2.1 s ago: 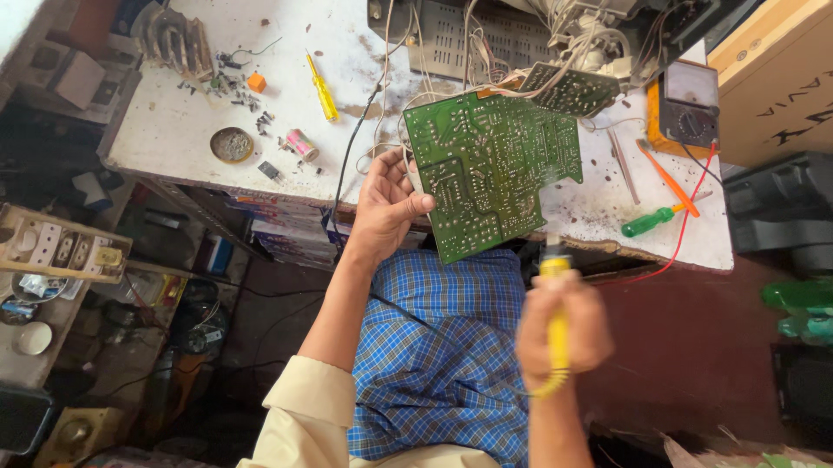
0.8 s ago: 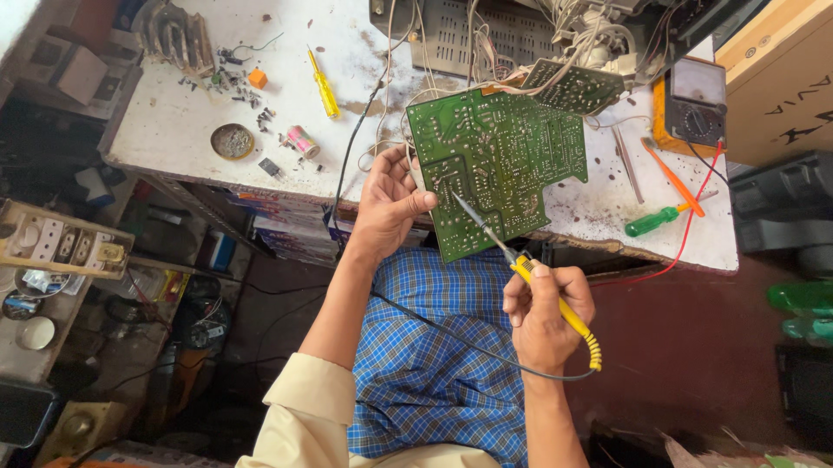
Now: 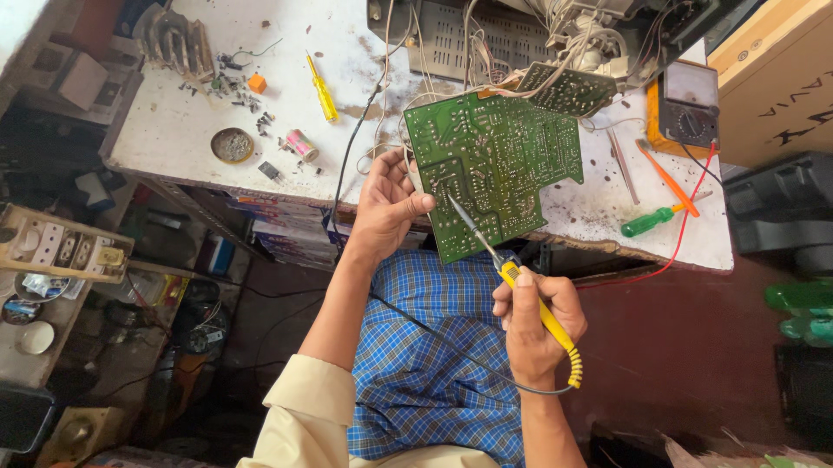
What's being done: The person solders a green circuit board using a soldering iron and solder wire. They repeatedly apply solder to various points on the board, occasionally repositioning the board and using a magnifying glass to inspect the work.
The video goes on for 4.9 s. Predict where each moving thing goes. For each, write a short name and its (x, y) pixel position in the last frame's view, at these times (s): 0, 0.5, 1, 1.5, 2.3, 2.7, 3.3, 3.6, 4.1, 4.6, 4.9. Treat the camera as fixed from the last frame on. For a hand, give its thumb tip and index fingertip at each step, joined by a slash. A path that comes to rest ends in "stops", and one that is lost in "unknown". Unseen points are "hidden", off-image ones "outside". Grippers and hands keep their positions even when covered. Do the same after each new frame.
yellow soldering iron: (515, 278) (511, 278) (483, 286) (521, 287) (479, 286) (592, 277) (498, 283) (493, 282) (569, 280) (500, 284) (495, 278)
right hand: (524, 277)/(520, 282) (520, 279)/(514, 282) (487, 288)/(492, 287) (530, 290)/(528, 294) (482, 291)/(489, 283) (587, 281)/(591, 283) (502, 285)/(504, 286) (497, 285)/(501, 287) (569, 281)/(570, 286) (505, 286)/(505, 288) (498, 281)/(499, 282)

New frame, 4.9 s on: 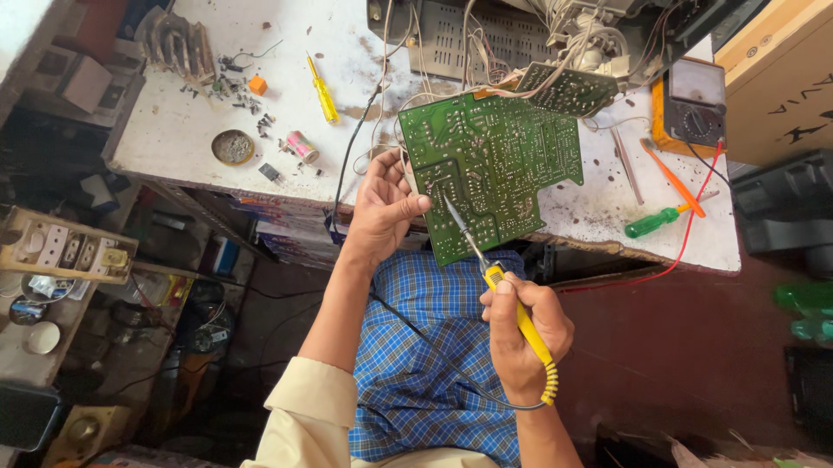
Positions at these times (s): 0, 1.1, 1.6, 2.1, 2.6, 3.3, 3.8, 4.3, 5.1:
yellow soldering iron: (498, 282) (496, 284) (497, 284) (497, 284) (492, 285) (479, 286) (581, 278) (505, 294) (482, 287)
right hand: (501, 285)/(502, 285) (498, 287)/(502, 287) (502, 287)/(503, 289) (502, 286)/(501, 291) (496, 288)/(500, 292) (480, 291)/(487, 288) (580, 278)/(583, 283) (509, 299)/(512, 298) (483, 295)/(489, 289)

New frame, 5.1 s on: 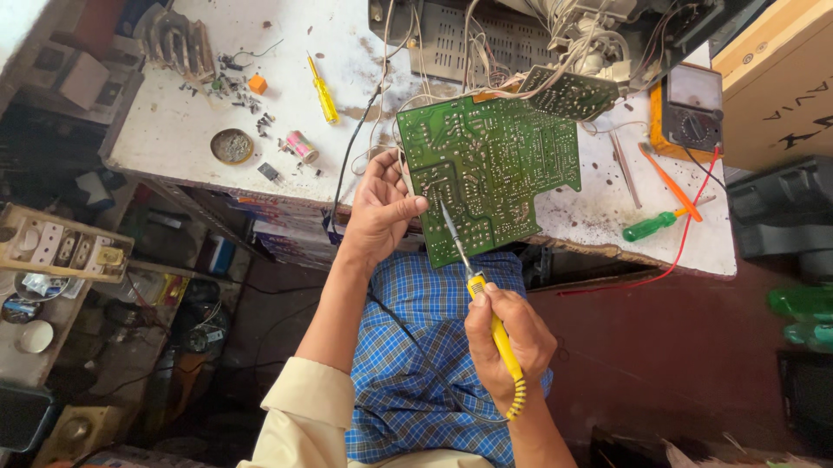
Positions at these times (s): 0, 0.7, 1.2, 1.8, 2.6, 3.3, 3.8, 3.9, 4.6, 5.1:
yellow soldering iron: (480, 290) (486, 291) (485, 290) (477, 286) (496, 303) (489, 290) (497, 288) (495, 287) (515, 280) (496, 289)
right hand: (481, 297)/(488, 292) (485, 296)/(491, 298) (485, 296)/(491, 296) (477, 287)/(482, 289) (500, 308)/(505, 310) (492, 296)/(496, 294) (503, 291)/(502, 297) (500, 290)/(500, 294) (529, 275)/(524, 290) (502, 292)/(501, 298)

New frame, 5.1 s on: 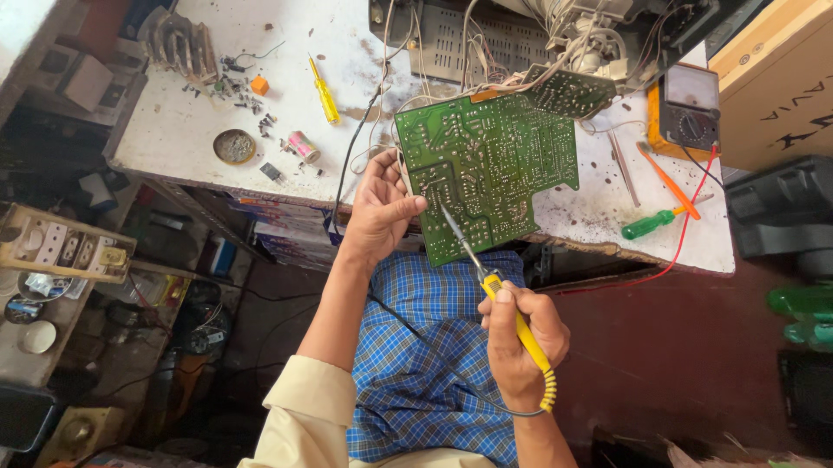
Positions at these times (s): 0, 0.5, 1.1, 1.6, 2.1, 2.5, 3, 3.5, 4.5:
yellow soldering iron: (496, 290) (491, 289) (486, 298) (525, 303) (496, 294) (501, 296) (498, 292) (508, 289) (484, 299)
right hand: (502, 293)/(501, 299) (494, 293)/(496, 298) (501, 299)/(508, 296) (536, 306)/(539, 314) (498, 298)/(503, 304) (503, 299)/(508, 305) (502, 296)/(504, 305) (517, 289)/(514, 300) (492, 302)/(499, 299)

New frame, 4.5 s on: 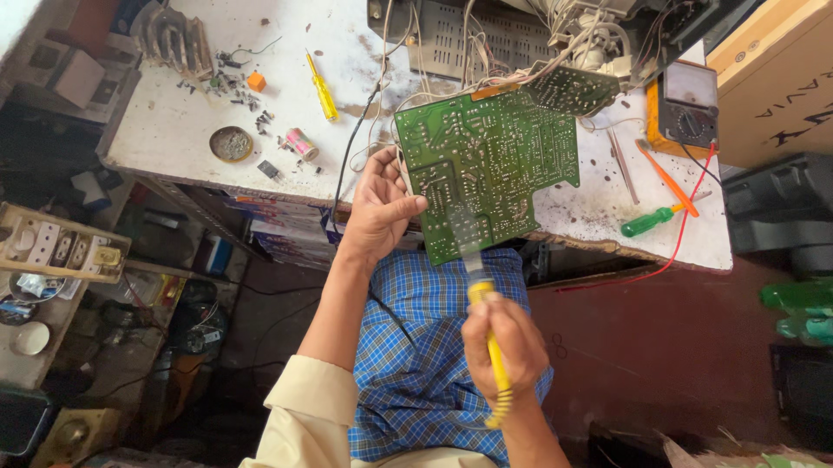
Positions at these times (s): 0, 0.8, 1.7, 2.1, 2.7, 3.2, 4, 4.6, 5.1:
yellow soldering iron: (483, 296) (496, 292) (484, 297) (511, 291) (488, 296) (487, 297) (509, 290) (499, 293) (478, 300)
right hand: (491, 300)/(498, 297) (500, 295)/(500, 304) (487, 299)/(492, 305) (507, 296)/(515, 295) (490, 302)/(494, 305) (490, 301)/(495, 307) (520, 290)/(517, 301) (505, 296)/(502, 301) (480, 304)/(485, 302)

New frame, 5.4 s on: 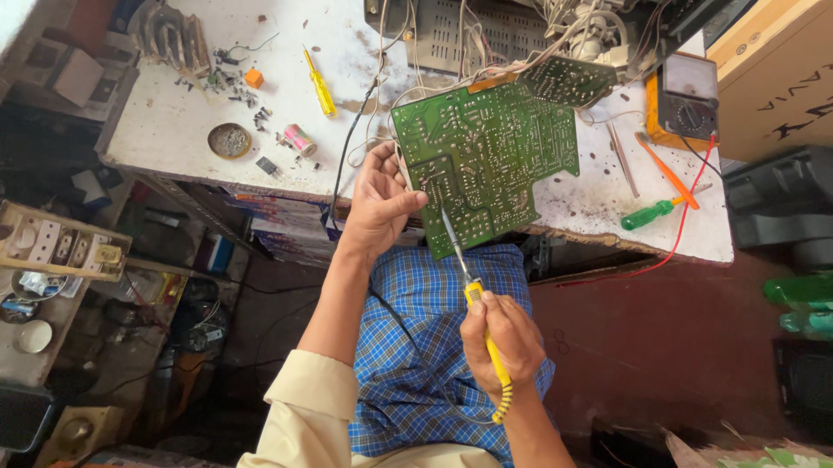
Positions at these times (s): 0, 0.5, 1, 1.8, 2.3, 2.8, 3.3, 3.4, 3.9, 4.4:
yellow soldering iron: (476, 296) (487, 302) (474, 299) (473, 304) (438, 292) (421, 263) (617, 267) (596, 282) (493, 283) (491, 282)
large green circuit board: (480, 162) (487, 158) (497, 155) (499, 155) (495, 156) (492, 145) (487, 145) (483, 146) (478, 150) (477, 151)
left hand: (422, 198)/(401, 139) (432, 199)/(406, 143) (444, 196)/(418, 143) (448, 196)/(422, 145) (445, 194)/(418, 145) (442, 185)/(415, 141) (434, 183)/(410, 135) (432, 183)/(408, 138) (422, 188)/(398, 143) (421, 190)/(398, 143)
right hand: (476, 301)/(483, 298) (487, 308)/(494, 304) (463, 305)/(479, 292) (459, 309)/(472, 294) (427, 303)/(432, 300) (400, 288)/(407, 295) (607, 269)/(618, 274) (595, 288)/(604, 289) (500, 285)/(496, 288) (497, 282)/(493, 285)

